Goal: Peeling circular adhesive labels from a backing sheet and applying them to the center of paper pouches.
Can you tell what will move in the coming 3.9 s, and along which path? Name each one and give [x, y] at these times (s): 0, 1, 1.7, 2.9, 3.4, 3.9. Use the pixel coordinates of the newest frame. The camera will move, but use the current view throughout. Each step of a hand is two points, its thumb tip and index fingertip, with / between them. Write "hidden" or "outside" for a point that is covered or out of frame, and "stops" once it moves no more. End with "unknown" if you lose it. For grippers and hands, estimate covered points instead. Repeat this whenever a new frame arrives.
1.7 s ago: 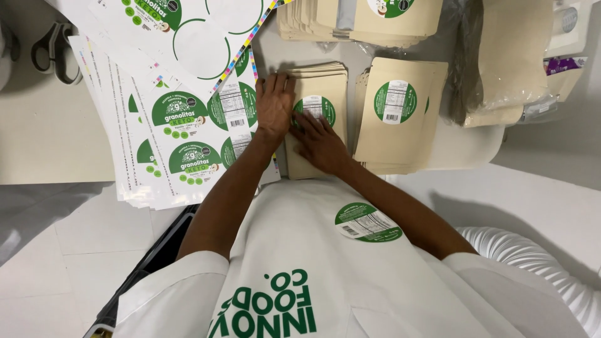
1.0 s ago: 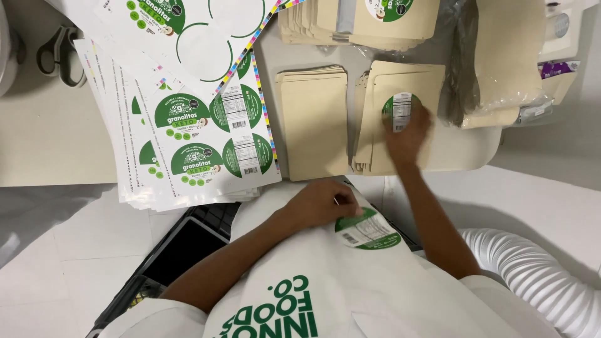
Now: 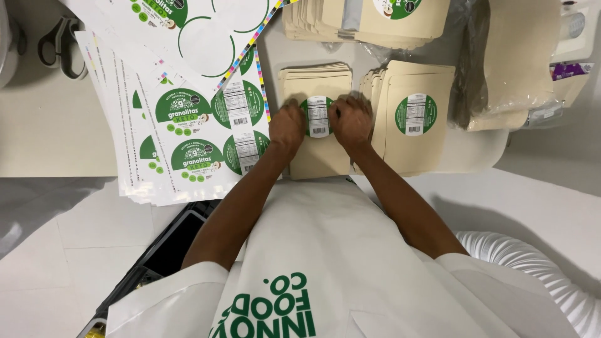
kraft paper pouch: [317, 126] [401, 111] [406, 111] stops
round green nutrition label: [317, 116] [401, 96] [407, 100] stops
round green nutrition label: [246, 152] [246, 152] [263, 173] [333, 289] stops
round green nutrition label: [237, 104] [237, 104] [268, 113] [298, 112] [299, 223] [297, 209]
round green nutrition label: [246, 60] [246, 60] [251, 75] [290, 85] [283, 82] [274, 93]
white sheet of green labels: [207, 123] [207, 123] [235, 129] [268, 134] [267, 131] [263, 135]
left hand: [301, 112]/[297, 114] [274, 187]/[269, 134] [274, 185]/[273, 174] [273, 165]/[279, 160] [258, 283]/[270, 266] [280, 145]/[272, 120]
right hand: [333, 101]/[337, 110] [425, 119]/[441, 108] [276, 183]/[269, 174] [310, 167]/[304, 157] [296, 136]/[327, 120] [278, 151]/[272, 137]

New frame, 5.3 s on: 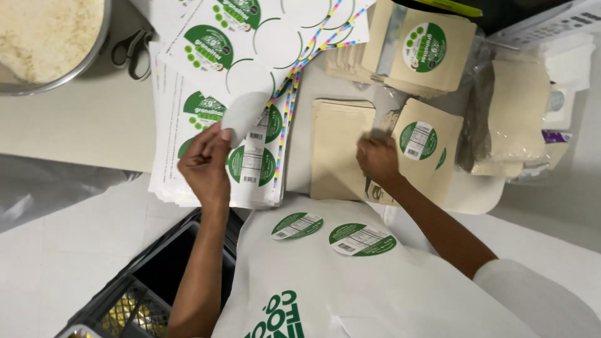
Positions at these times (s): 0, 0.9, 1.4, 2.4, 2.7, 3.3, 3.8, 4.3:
kraft paper pouch: [340, 152] [340, 152] [340, 152] [439, 152] [433, 151] stops
kraft paper pouch: hidden hidden hidden [361, 143] [361, 143] [361, 143] [361, 143] [371, 152]
round green nutrition label: [297, 226] [297, 226] [297, 226] [342, 222] [348, 167] [348, 140] [351, 138] [369, 151]
round green nutrition label: [244, 116] [346, 164] [345, 137] [429, 141] stops
left hand: [226, 131]/[220, 121] [334, 153]/[325, 157] [334, 129]/[329, 127] [357, 214]/[353, 200] [351, 153]/[347, 148] [333, 130]/[330, 130] [329, 119]/[334, 105] [354, 117]/[348, 110]
right hand: [359, 149]/[360, 148] [367, 154]/[366, 171] [363, 125]/[369, 133] [460, 159]/[475, 150] [404, 148]/[377, 160] [366, 127]/[366, 134] [336, 167]/[334, 146] [401, 158]/[400, 152]

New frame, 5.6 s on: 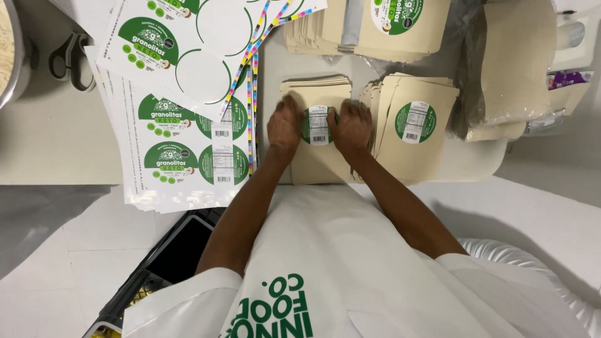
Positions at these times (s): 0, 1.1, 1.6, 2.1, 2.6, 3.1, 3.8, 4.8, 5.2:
kraft paper pouch: [319, 134] [423, 128] [394, 162] stops
round green nutrition label: [317, 125] [426, 114] [415, 129] stops
round green nutrition label: [223, 164] [223, 164] [223, 164] [223, 164] [244, 153] [252, 157] [202, 137] [321, 240] [321, 240]
round green nutrition label: [222, 119] [222, 119] [222, 119] [222, 119] [232, 106] [238, 111] [258, 103] [255, 135] [230, 132]
round green nutrition label: hidden [229, 67] [229, 67] [229, 67] [234, 57] [238, 60] [246, 54] [261, 73] [264, 59]
white sheet of green labels: [191, 28] [177, 12] [168, 42] stops
white sheet of green labels: [192, 128] [192, 128] [192, 128] [192, 128] [204, 123] [211, 130] [230, 122] [234, 141] [249, 136]
left hand: [299, 114]/[293, 106] [224, 60]/[220, 25] [245, 203]/[248, 178] [248, 197]/[237, 179] [256, 194]/[246, 176] [255, 180]/[254, 175] [185, 162]/[190, 155] [264, 159]/[266, 153] [202, 147]/[210, 141]
right hand: [330, 107]/[343, 108] [449, 139]/[462, 133] [334, 141]/[332, 134] [276, 169]/[273, 166] [270, 166]/[266, 168] [264, 186]/[259, 179] [297, 172]/[295, 163] [266, 163]/[261, 150] [287, 151]/[283, 140]

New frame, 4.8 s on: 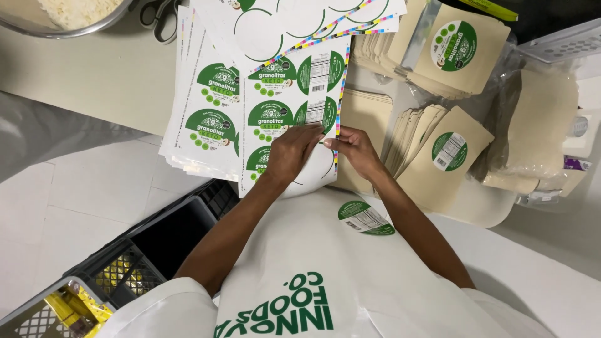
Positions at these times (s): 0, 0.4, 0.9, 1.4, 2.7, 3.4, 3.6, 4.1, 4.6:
round green nutrition label: [316, 115] [297, 104] [284, 208] [284, 202] stops
round green nutrition label: [320, 72] [323, 64] [325, 74] [352, 67] [394, 20] [347, 26] [355, 24] outside [263, 1]
white sheet of green labels: [292, 116] [299, 120] [301, 120] [317, 119] [343, 71] [310, 79] [322, 90] [308, 74] outside
left hand: [322, 135]/[325, 129] [272, 107]/[280, 105] [284, 221]/[283, 208] [355, 98]/[361, 78] [274, 203]/[262, 188] [341, 66]/[344, 46] [341, 62]/[342, 46] outside [236, 23]/[239, 14]
right hand: [321, 140]/[318, 129] [335, 140]/[332, 130] [336, 104]/[335, 98] [349, 101]/[350, 90] [390, 66]/[392, 58] [347, 61]/[343, 50] [353, 64]/[346, 51] [345, 38]/[344, 19] [370, 9]/[363, 33]

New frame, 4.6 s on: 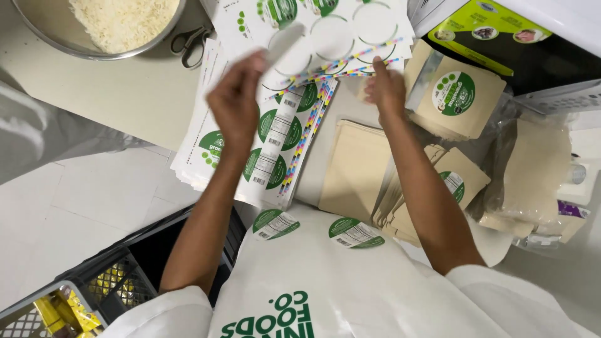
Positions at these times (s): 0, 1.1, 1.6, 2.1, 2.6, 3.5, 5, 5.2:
kraft paper pouch: [356, 172] [356, 172] [364, 173] [440, 188] [448, 190] [448, 190] hidden hidden
kraft paper pouch: hidden hidden hidden [366, 167] [366, 167] [366, 173] [452, 185] [452, 185]
round green nutrition label: [356, 233] [356, 233] [356, 233] [356, 233] [356, 233] [356, 233] [366, 160] [360, 158]
round green nutrition label: [275, 224] [275, 224] [275, 224] [287, 220] [349, 174] [355, 168] [454, 175] [454, 175]
round green nutrition label: [285, 47] [364, 163] [368, 163] [444, 179] [450, 180] [450, 180] hidden hidden
white sheet of green labels: [319, 26] [273, 45] stops
left hand: [260, 67]/[264, 60] [353, 151]/[350, 148] [353, 135]/[356, 129] [315, 205]/[310, 199] [360, 148]/[354, 152] [356, 140]/[357, 134] [353, 148]/[347, 149] [347, 138]/[357, 126]
right hand: [378, 58]/[371, 77] [380, 155]/[382, 170] [356, 191]/[363, 171] [462, 195]/[483, 195] [386, 159]/[383, 167] [361, 189]/[372, 170] [380, 150]/[384, 158] [366, 157]/[368, 144]

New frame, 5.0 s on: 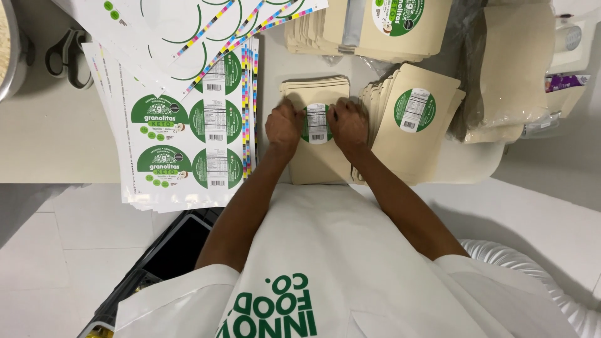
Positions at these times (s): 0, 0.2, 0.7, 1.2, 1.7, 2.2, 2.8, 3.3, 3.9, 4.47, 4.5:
kraft paper pouch: [318, 134] [318, 134] [337, 127] [404, 119] [402, 122] [427, 146] [409, 151] stops
round green nutrition label: [317, 123] [310, 123] [335, 123] [406, 109] [403, 112] [427, 136] [412, 141] stops
round green nutrition label: [217, 168] [217, 168] [217, 168] [217, 168] [217, 168] [217, 168] [268, 157] [266, 162] [351, 283] [342, 257] [342, 257]
round green nutrition label: [215, 120] [215, 120] [215, 120] [215, 120] [215, 120] [215, 120] [254, 112] [260, 118] [265, 104] [266, 118] [265, 118]
white sheet of green labels: [185, 124] [185, 124] [185, 124] [185, 124] [185, 124] [185, 124] [227, 129] [229, 137] [235, 122] [239, 141] [239, 141]
left hand: [301, 113]/[295, 116] [290, 104]/[295, 87] [291, 113]/[285, 99] [252, 195]/[224, 156] [247, 196]/[219, 160] [233, 193]/[232, 192] [293, 188]/[288, 183] [264, 188]/[266, 181] [315, 322]/[346, 297] [243, 157]/[246, 150] [235, 154]/[239, 148]
right hand: [330, 106]/[338, 113] [316, 121]/[313, 105] [364, 127]/[370, 120] [437, 129]/[450, 119] [424, 129]/[443, 135] [445, 151]/[458, 149] [287, 161]/[281, 173] [275, 189]/[270, 180] [275, 143]/[277, 133] [266, 168]/[262, 158] [268, 169]/[263, 159]

